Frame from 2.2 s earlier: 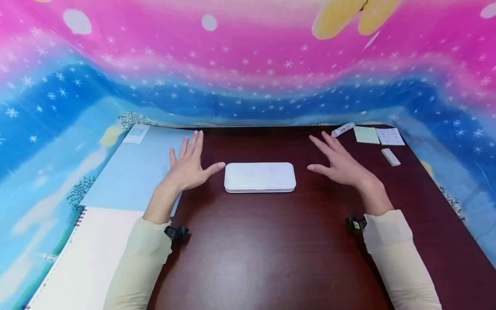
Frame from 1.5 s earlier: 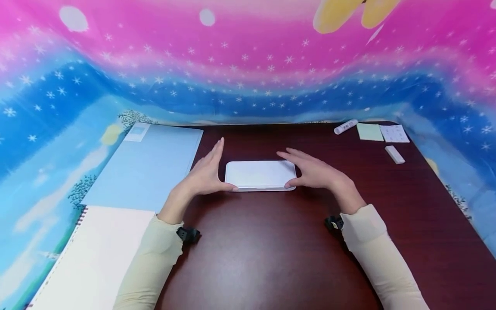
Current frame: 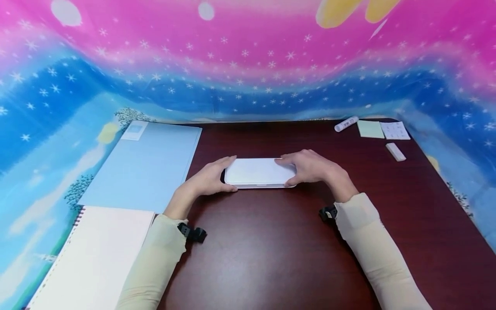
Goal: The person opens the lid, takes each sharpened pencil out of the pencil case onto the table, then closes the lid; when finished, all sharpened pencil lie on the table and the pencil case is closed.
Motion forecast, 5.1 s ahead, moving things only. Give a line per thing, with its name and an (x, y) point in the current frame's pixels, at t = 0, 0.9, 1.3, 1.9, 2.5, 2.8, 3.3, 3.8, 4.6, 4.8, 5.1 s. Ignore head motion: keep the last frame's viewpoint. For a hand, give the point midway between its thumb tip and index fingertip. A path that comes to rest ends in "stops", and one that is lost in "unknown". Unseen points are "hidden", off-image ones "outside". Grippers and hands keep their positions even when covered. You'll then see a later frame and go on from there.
white pencil case: (260, 173) (260, 163) (261, 162) (260, 162) stops
right hand: (275, 173) (280, 127) (279, 129) (273, 143) (267, 148) (268, 148) (270, 165) (268, 170) (267, 171) (266, 170) (263, 166)

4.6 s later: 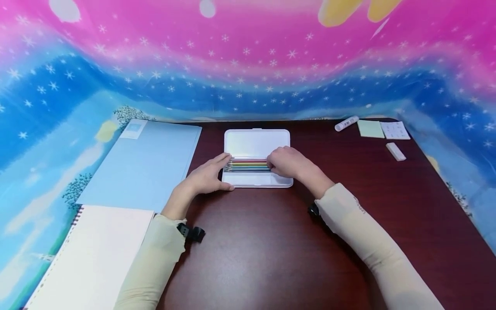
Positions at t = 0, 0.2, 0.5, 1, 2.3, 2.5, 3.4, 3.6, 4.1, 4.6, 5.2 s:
yellow pencil: (254, 164) (254, 164) (254, 164) (256, 165) (324, 157) stops
dark blue pencil: hidden hidden hidden hidden hidden hidden hidden hidden (252, 168) (256, 167) (285, 155)
right hand: (267, 170) (266, 169) (263, 166) (265, 166) (333, 157) (333, 159) (312, 151) (291, 156) (272, 169) (275, 167) (307, 157)

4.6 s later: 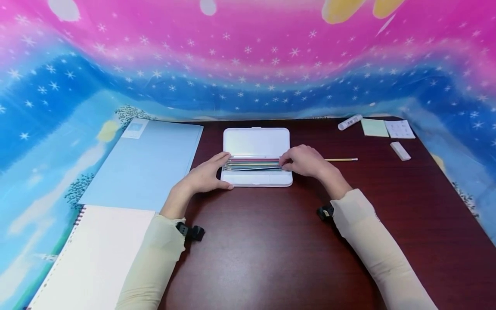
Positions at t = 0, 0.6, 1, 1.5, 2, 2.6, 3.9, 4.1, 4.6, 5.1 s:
dark blue pencil: (258, 168) (288, 155) (321, 157) (332, 163) stops
dark green pencil: hidden hidden hidden hidden hidden hidden (255, 166) (258, 165) (288, 157) (327, 155)
right hand: (277, 167) (309, 156) (342, 159) (351, 163) (348, 160) (306, 151) (273, 166) (277, 162) (307, 156) (345, 157)

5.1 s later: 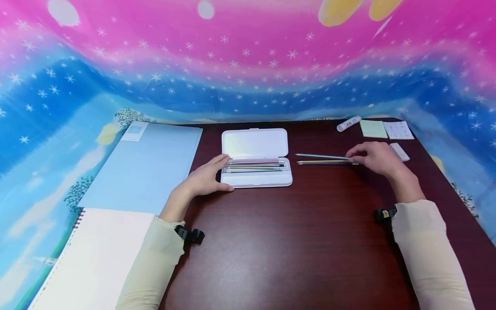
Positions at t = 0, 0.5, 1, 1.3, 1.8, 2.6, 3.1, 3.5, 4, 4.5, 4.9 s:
yellow pencil: (256, 168) (256, 168) (256, 168) (256, 168) (256, 168) (256, 167) (262, 163) (289, 158) (329, 159) (327, 160) (324, 160)
right hand: (344, 158) (346, 156) (340, 154) (320, 151) (277, 159) (271, 166) (284, 157) (312, 154) (352, 158) (351, 164) (346, 161)

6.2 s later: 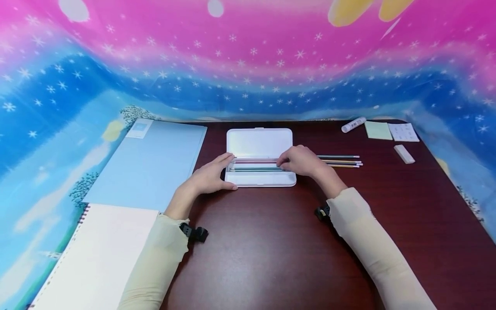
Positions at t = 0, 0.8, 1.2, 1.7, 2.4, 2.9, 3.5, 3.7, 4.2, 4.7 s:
teal pencil with black end: (261, 168) (264, 158) (299, 151) (334, 160) stops
light blue pencil: hidden (261, 171) (261, 171) (261, 171) (261, 171) (261, 171) (261, 171) (263, 168) (294, 159) (331, 161)
right hand: (274, 167) (284, 157) (318, 154) (350, 163) (343, 161) (294, 158) (278, 170) (280, 168) (314, 159) (347, 163)

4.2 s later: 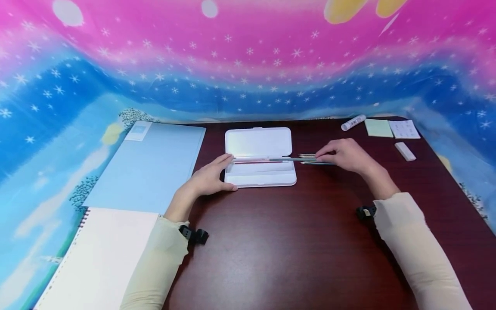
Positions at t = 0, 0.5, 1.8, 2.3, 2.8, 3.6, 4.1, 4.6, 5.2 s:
light blue pencil: (293, 159) (330, 161) (333, 167) stops
teal pencil: hidden hidden hidden hidden (259, 172) (291, 153) (329, 160) (330, 169) (331, 168)
right hand: (313, 159) (347, 162) (313, 154) (274, 167) (273, 173) (311, 155) (348, 161) (345, 168) (326, 153)

